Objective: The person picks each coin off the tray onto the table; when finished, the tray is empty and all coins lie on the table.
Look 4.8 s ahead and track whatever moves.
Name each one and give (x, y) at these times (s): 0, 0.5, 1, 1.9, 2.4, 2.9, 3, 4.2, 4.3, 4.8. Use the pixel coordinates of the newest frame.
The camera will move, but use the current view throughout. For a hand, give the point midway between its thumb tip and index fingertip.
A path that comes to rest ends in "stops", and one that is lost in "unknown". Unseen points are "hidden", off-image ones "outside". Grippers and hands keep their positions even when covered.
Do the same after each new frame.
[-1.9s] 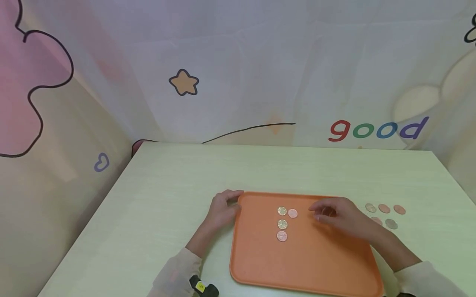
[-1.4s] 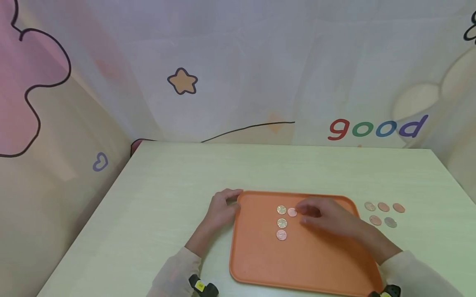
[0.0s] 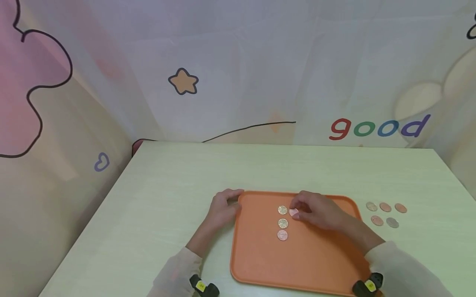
copper coin: (294, 212) (294, 213) (293, 212) (297, 208) (299, 205) (307, 205) (308, 204) (328, 209) (334, 211) (354, 213)
right hand: (290, 209) (290, 210) (289, 212) (291, 206) (294, 204) (301, 203) (302, 202) (321, 205) (325, 207) (346, 209)

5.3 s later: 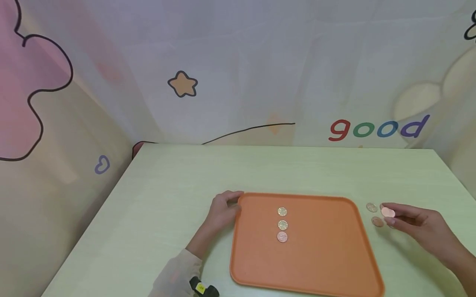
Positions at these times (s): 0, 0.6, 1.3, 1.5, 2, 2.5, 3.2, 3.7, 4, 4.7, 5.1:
copper coin: (388, 212) (407, 223) stops
right hand: (375, 209) (397, 217) (397, 218) (396, 220) (397, 218) (400, 218) (401, 217) (396, 216) (383, 205) (344, 188) (322, 188)

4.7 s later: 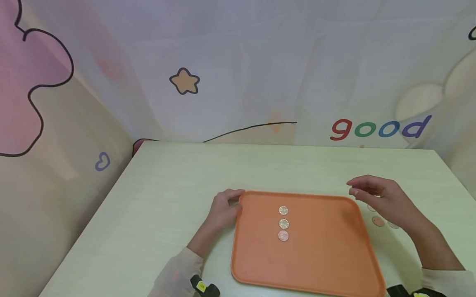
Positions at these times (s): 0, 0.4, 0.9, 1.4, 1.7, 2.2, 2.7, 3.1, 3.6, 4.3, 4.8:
gold coin: (283, 210) (283, 210) (283, 210) (283, 210) (283, 210) (283, 210) (284, 210) (286, 211) (288, 211) (294, 207) (311, 206)
right hand: (346, 187) (323, 187) (297, 198) (283, 206) (281, 208) (282, 207) (283, 210) (282, 210) (284, 211) (290, 206) (307, 204)

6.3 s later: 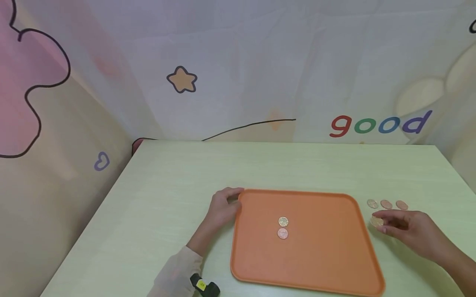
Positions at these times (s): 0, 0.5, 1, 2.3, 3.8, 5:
gold coin: (377, 221) (386, 234) (386, 233) (385, 232) (385, 233) hidden
right hand: (367, 219) (379, 232) (378, 232) (378, 230) (380, 229) (320, 207)

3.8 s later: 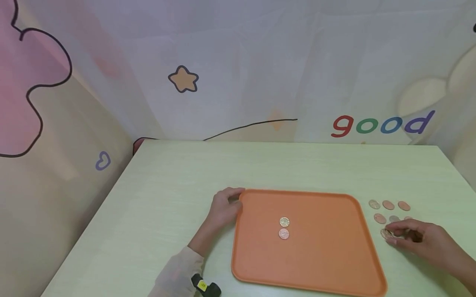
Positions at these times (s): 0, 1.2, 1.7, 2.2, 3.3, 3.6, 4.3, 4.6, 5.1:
gold coin: (284, 222) (284, 222) (284, 222) (284, 222) (284, 221) (285, 221) (288, 222) (292, 221) (300, 215)
right hand: (381, 230) (321, 207) (294, 215) (284, 217) (283, 218) (283, 218) (285, 221) (288, 220) (292, 215)

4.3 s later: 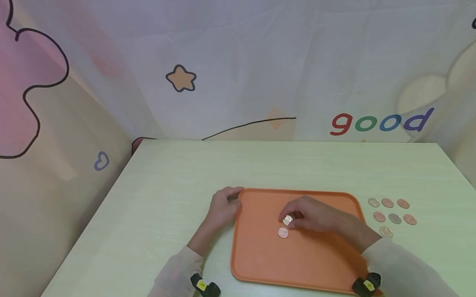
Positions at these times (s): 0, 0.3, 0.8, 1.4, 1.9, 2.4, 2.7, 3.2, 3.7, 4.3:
gold coin: (287, 220) (291, 219) (299, 214) (305, 214) (315, 205) (327, 207) (338, 209) (365, 212) (396, 219) (408, 231)
right hand: (284, 220) (287, 219) (291, 213) (298, 213) (309, 203) (320, 204) (330, 206) (356, 208) (382, 217) (398, 227)

